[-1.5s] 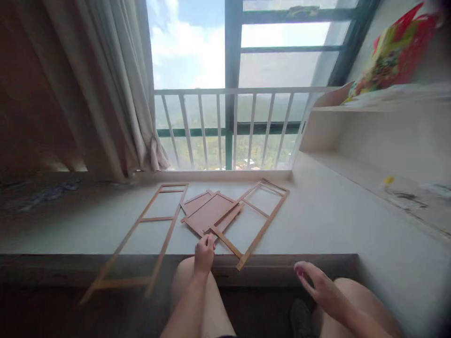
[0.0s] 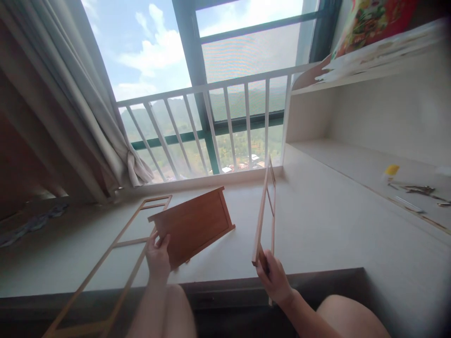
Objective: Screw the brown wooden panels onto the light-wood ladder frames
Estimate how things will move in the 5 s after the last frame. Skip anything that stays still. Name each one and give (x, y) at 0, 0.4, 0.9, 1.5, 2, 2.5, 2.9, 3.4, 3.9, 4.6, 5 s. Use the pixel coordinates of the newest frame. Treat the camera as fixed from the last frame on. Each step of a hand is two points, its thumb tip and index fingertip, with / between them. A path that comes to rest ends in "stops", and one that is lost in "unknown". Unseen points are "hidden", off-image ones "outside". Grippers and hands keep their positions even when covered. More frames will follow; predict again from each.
light-wood ladder frame: (266, 216) (289, 218) (294, 207) (294, 209) (295, 209) (294, 210) (295, 210) (294, 209) (299, 216) stops
brown wooden panel: (193, 226) (224, 229) (243, 236) (253, 233) (250, 241) (243, 239) (247, 238) (240, 236) (238, 240) stops
left hand: (170, 234)/(162, 229) (198, 236)/(194, 228) (213, 234)/(210, 228) (273, 231)/(263, 211) (290, 238)/(281, 238) (293, 246)/(289, 235) (295, 248)/(310, 235) (294, 247)/(304, 238) stops
right hand: (257, 262)/(260, 268) (283, 257)/(280, 258) (289, 242)/(285, 240) (287, 241)/(282, 242) (284, 248)/(280, 249) (277, 255)/(276, 242) (277, 265)/(277, 248) (276, 266)/(278, 244) (446, 209)/(427, 202) (448, 202)/(442, 202) outside

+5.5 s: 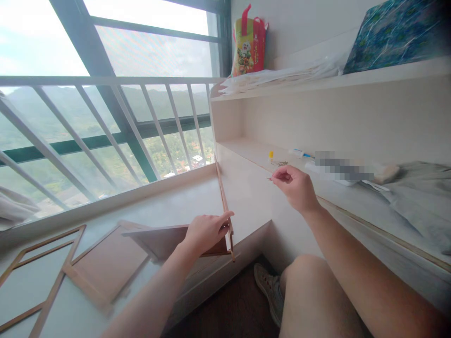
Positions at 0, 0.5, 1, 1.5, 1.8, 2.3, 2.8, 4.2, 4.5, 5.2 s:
brown wooden panel: (176, 241) (183, 237) (183, 236) (178, 241) (178, 241) (179, 241) (181, 240) (181, 239) (178, 238) (176, 238)
small metal screw: (271, 179) (236, 222) (234, 221) (231, 222) (231, 223) (231, 222) (232, 222) (227, 217) stops
right hand: (273, 178)/(274, 177) (240, 221)/(242, 220) (237, 221)/(240, 221) (235, 221)/(238, 222) (234, 222)/(237, 223) (235, 222)/(238, 221) (234, 221)/(236, 221) (231, 230)/(226, 232) (229, 232)/(222, 232) (237, 222)/(235, 222)

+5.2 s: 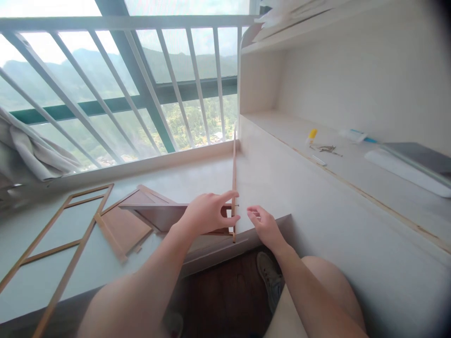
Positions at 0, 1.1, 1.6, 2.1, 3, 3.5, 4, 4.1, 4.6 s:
brown wooden panel: (176, 218) (162, 226) (167, 224) (177, 218) stops
silver hex key: (319, 161) hidden (262, 189) (251, 203) (249, 205) stops
right hand: (249, 211)/(246, 210) (324, 165)/(325, 170) (274, 190)/(271, 188) (262, 208)/(256, 205) (261, 208)/(254, 207) (258, 204)/(253, 203) (254, 199)/(256, 215) (257, 199)/(257, 215) (256, 207)/(252, 213)

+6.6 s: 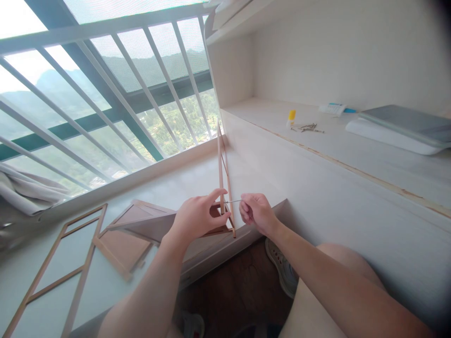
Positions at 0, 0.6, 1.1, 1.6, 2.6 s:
right hand: (242, 194)/(247, 211) (243, 197)/(248, 214) (243, 198)/(250, 210) (246, 197)/(250, 210) (244, 204)/(244, 208)

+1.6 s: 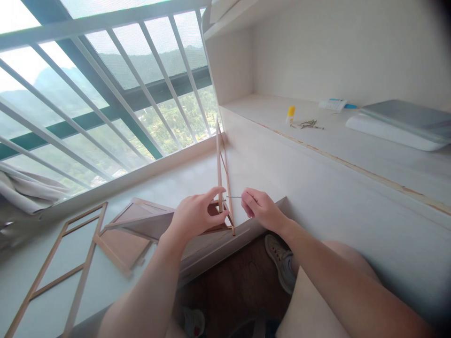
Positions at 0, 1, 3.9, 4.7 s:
left hand: (226, 212)/(226, 194) (229, 212)/(225, 192) (210, 205)/(205, 193) (224, 210)/(223, 197)

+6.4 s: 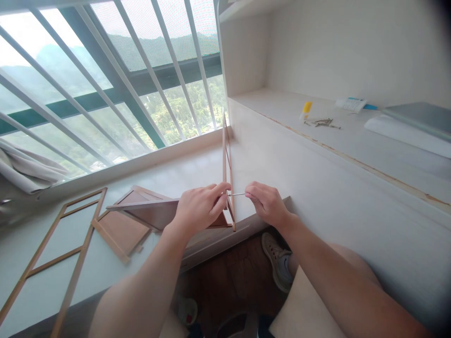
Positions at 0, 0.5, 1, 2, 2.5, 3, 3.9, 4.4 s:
right hand: (247, 195)/(247, 202) (247, 189)/(252, 206) (252, 188)/(257, 206) (248, 197)/(248, 204) (246, 190)/(253, 207) (248, 198)/(250, 208) (248, 200)/(247, 206) (247, 191)/(253, 209)

